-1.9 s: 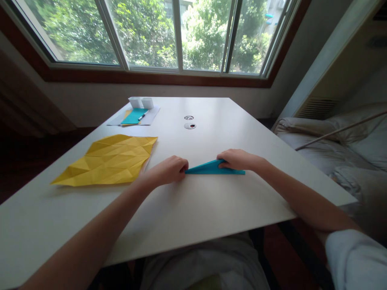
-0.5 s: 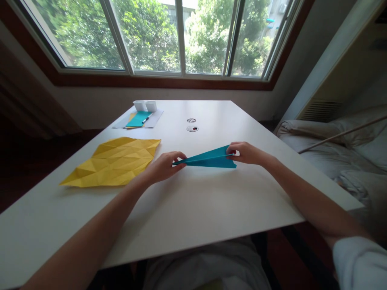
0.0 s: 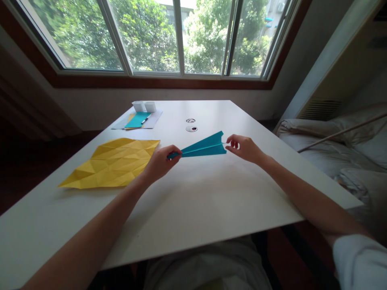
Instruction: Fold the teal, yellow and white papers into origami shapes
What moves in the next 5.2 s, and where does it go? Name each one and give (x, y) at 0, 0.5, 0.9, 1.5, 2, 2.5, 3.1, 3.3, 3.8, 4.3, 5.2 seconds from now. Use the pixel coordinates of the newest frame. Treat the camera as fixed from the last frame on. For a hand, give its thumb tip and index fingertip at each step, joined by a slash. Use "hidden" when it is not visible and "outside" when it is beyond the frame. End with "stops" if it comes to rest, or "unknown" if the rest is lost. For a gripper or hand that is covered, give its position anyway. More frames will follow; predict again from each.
teal paper airplane: (206, 147) (214, 146) (220, 142) (220, 146) (226, 148) (230, 152) (233, 126) (228, 119) (229, 121) stops
left hand: (180, 156)/(180, 155) (185, 159)/(189, 157) (184, 155)/(182, 147) (186, 157)/(185, 152) (194, 163)/(188, 162) (194, 164)/(190, 163) (188, 161)/(188, 161) (185, 161)/(186, 162) (183, 160)/(185, 162) (184, 159)/(186, 160) (164, 152)/(162, 154)
right hand: (227, 149)/(227, 146) (219, 147)/(220, 147) (224, 140)/(226, 140) (225, 141)/(224, 140) (224, 144)/(222, 142) (221, 151)/(215, 147) (229, 134)/(228, 132) (231, 125)/(228, 124) (238, 124)/(236, 123) (233, 127)/(235, 124) (223, 139)/(219, 138)

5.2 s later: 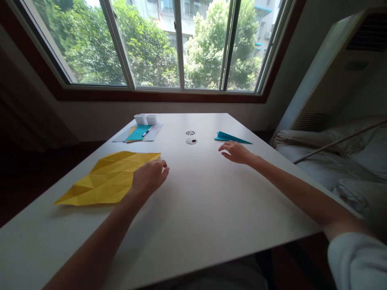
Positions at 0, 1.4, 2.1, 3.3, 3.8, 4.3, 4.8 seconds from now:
creased yellow paper: (115, 176) (190, 166) (205, 185) (203, 187) (202, 190) (202, 188) (199, 176)
left hand: (167, 168)/(165, 169) (200, 187)/(196, 189) (203, 198)/(202, 181) (192, 194)/(187, 181) (192, 182)/(195, 172) (190, 182)/(192, 171) (185, 180)/(181, 181)
right hand: (223, 154)/(219, 152) (229, 166)/(225, 167) (219, 185)/(211, 179) (220, 199)/(213, 176) (202, 185)/(196, 171) (215, 174)/(212, 159) (210, 182)/(209, 180)

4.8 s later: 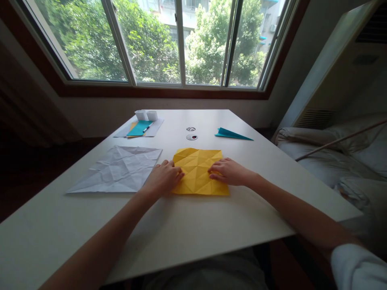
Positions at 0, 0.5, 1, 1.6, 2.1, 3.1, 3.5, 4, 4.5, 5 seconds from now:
creased yellow paper: (198, 170) (201, 174) (200, 173) (200, 171) (202, 168) (202, 179) (201, 181) (203, 180) stops
left hand: (184, 173)/(181, 175) (187, 180)/(188, 168) (177, 166)/(174, 166) (179, 168)/(178, 163) (180, 166)/(180, 163) (182, 173)/(184, 173) (191, 182)/(200, 180) (202, 187)/(202, 171) stops
right hand: (210, 176)/(208, 174) (218, 180)/(211, 165) (222, 165)/(223, 160) (223, 168)/(221, 160) (223, 164)/(221, 162) (221, 168)/(218, 169) (210, 181)/(202, 174) (207, 187)/(200, 169) (207, 188)/(201, 169) (213, 189)/(207, 166)

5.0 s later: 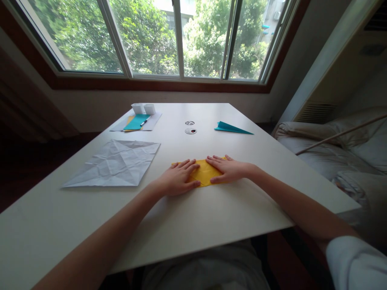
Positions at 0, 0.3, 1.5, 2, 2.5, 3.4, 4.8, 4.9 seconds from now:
creased yellow paper: (204, 172) (204, 172) (198, 174) (198, 173) (196, 171) (197, 166) stops
left hand: (201, 183)/(200, 166) (198, 184)/(197, 166) (177, 193)/(176, 164) (176, 195)/(179, 163) (180, 179)/(179, 171) (175, 166)/(177, 168) (182, 172)/(185, 169) (180, 170)/(183, 167)

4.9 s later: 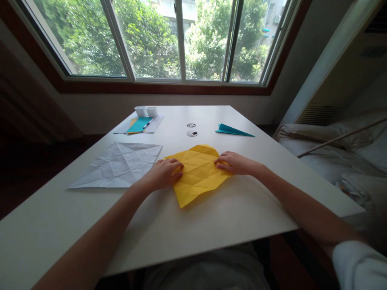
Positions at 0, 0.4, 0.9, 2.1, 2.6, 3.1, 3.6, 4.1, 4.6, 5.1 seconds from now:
creased yellow paper: (197, 171) (196, 170) (201, 169) (203, 176) (203, 179) (203, 182) (204, 182) (202, 178) stops
left hand: (181, 173)/(185, 170) (175, 165)/(168, 158) (176, 163)/(175, 159) (174, 169)/(178, 168) (177, 176)/(182, 175) (177, 174)/(183, 178) (197, 179)/(200, 177) (202, 182)/(199, 167) (199, 186)/(193, 167) (184, 192)/(175, 167)
right hand: (217, 167)/(214, 165) (220, 160)/(220, 157) (221, 162)/(221, 159) (226, 164)/(221, 164) (226, 167)/(220, 167) (225, 167)/(219, 169) (216, 173)/(210, 171) (206, 180)/(199, 169) (211, 190)/(207, 164) (225, 194)/(218, 163)

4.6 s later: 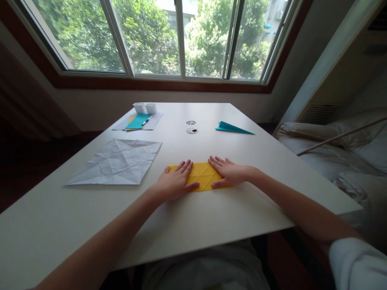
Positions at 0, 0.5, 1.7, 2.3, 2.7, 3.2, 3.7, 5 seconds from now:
creased yellow paper: (202, 176) (200, 176) (197, 170) (201, 159) (202, 160) (200, 162) (200, 166) (203, 161)
left hand: (199, 182)/(193, 164) (184, 189)/(174, 164) (179, 167)/(175, 155) (177, 154)/(170, 141) (179, 168)/(181, 163) (178, 165)/(178, 166) (174, 162)/(172, 157) (170, 161)/(170, 161)
right hand: (212, 187)/(207, 160) (225, 191)/(218, 160) (221, 179)/(217, 176) (222, 149)/(221, 147) (227, 152)/(223, 141) (223, 163)/(218, 154) (225, 167)/(224, 152) (234, 158)/(231, 157)

